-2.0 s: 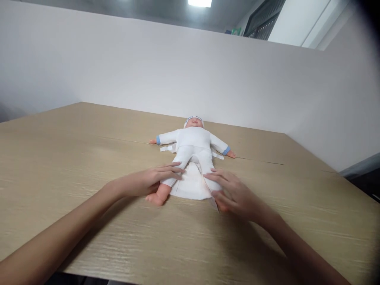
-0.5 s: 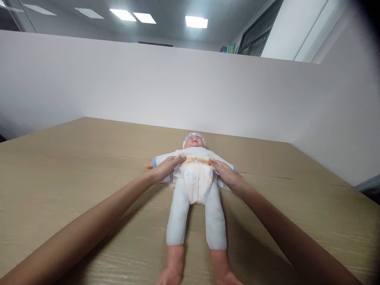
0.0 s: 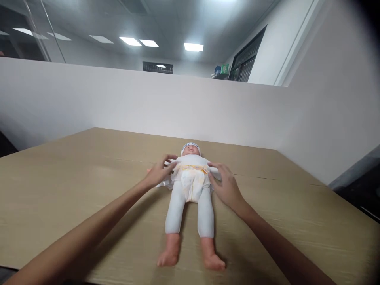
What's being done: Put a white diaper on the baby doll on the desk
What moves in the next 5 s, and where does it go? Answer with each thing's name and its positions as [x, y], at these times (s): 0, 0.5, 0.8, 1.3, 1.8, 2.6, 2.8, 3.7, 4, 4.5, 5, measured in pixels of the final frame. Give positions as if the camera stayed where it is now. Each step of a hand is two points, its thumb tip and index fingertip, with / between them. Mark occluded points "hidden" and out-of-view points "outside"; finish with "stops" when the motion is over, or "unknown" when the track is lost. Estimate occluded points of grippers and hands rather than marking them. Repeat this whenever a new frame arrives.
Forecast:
white diaper with orange print: [192, 184] [192, 184] [192, 184] [194, 189] [192, 190] [193, 185] [191, 184] [186, 191] [187, 189] [187, 185] [190, 184]
left hand: [178, 163]/[178, 160] [170, 182]/[171, 184] [168, 173]/[170, 174] [211, 174]/[206, 168] [208, 180]/[204, 169] [185, 169]/[186, 160] [168, 174]/[166, 173] [179, 165]/[174, 174] [180, 162]/[179, 170] [180, 169]/[177, 168] [187, 203]/[181, 203]
right hand: [210, 173]/[208, 166] [213, 188]/[207, 178] [219, 184]/[221, 185] [219, 187]/[225, 192] [204, 164]/[208, 172] [206, 185]/[200, 171] [204, 182]/[199, 170] [172, 176]/[176, 163] [182, 166]/[179, 160] [192, 169]/[186, 161] [199, 203]/[201, 206]

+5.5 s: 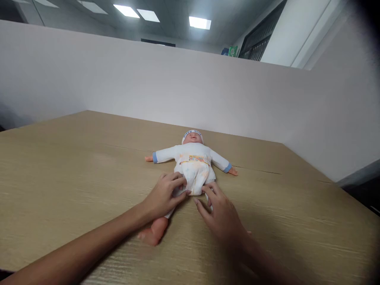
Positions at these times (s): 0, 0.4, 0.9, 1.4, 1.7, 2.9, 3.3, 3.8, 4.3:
left hand: [190, 191]/[184, 193] [189, 191]/[185, 192] [189, 190]/[186, 190] [189, 190]/[181, 190] [188, 185]/[177, 178] [191, 186]/[189, 183] [190, 187]/[188, 188] [191, 184]/[188, 186] [174, 172]/[174, 174]
right hand: [198, 199]/[199, 197] [197, 199]/[198, 195] [196, 200]/[195, 193] [198, 190]/[201, 188] [203, 187]/[211, 181] [200, 185]/[200, 189] [197, 192]/[196, 187] [199, 188]/[197, 184] [224, 173]/[222, 177]

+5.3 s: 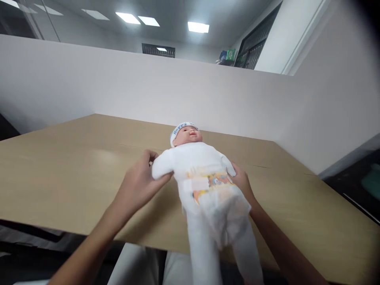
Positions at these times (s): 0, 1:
baby doll in white clothes: [209, 190] outside
white diaper with orange print: [217, 206] outside
left hand: [172, 172]/[160, 164] outside
right hand: [219, 171]/[219, 165] outside

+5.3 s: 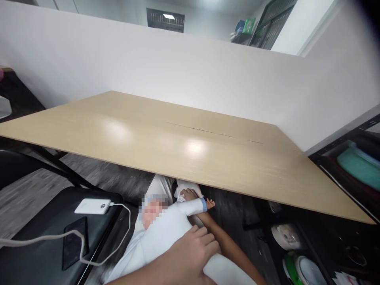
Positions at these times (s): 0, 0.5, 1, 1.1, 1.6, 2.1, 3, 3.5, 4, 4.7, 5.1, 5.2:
baby doll in white clothes: [181, 241] [181, 241] [181, 242] [181, 243] [181, 243] [182, 242] [181, 242] [181, 241] [180, 240] [178, 240] [183, 242] [203, 247]
left hand: [218, 284]/[215, 256] [218, 281]/[215, 257] [218, 284]/[214, 262] [217, 283]/[214, 260] outside/[213, 260] outside/[215, 261] outside/[214, 260] outside/[215, 260] outside/[215, 258] outside/[212, 260] outside/[194, 281] [163, 248]/[165, 227]

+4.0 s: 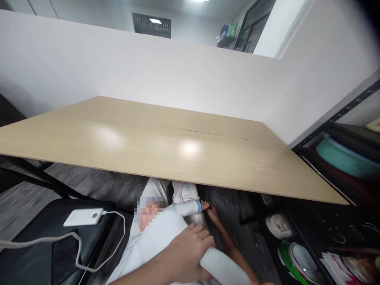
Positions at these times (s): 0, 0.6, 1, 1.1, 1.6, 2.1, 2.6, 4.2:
baby doll in white clothes: [176, 240] [174, 242] [175, 245] [195, 248] [199, 197] [194, 183] [190, 144] [190, 126]
left hand: [214, 281]/[210, 253] [212, 284]/[208, 255] [175, 284]/[188, 275] [157, 248]/[158, 226] [171, 175]/[170, 167] [165, 166]/[160, 161] [171, 136]/[167, 133] [162, 121]/[161, 124]
right hand: [201, 196]/[202, 194] [181, 215]/[174, 210] [194, 205]/[185, 188] [207, 193]/[203, 179] [223, 175]/[219, 167] [220, 172]/[221, 168] [209, 142]/[210, 141] [219, 132]/[218, 133]

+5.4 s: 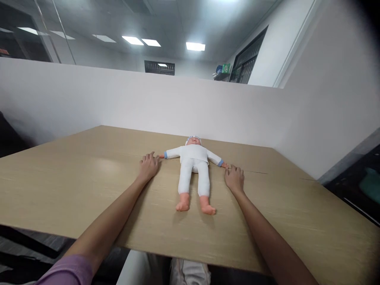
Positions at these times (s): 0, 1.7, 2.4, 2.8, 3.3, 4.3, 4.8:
baby doll in white clothes: [194, 159] [194, 159] [194, 159] [194, 159] [194, 159] [192, 148] [189, 149]
white diaper with orange print: [190, 272] outside outside [192, 282] [187, 260] [193, 220] hidden

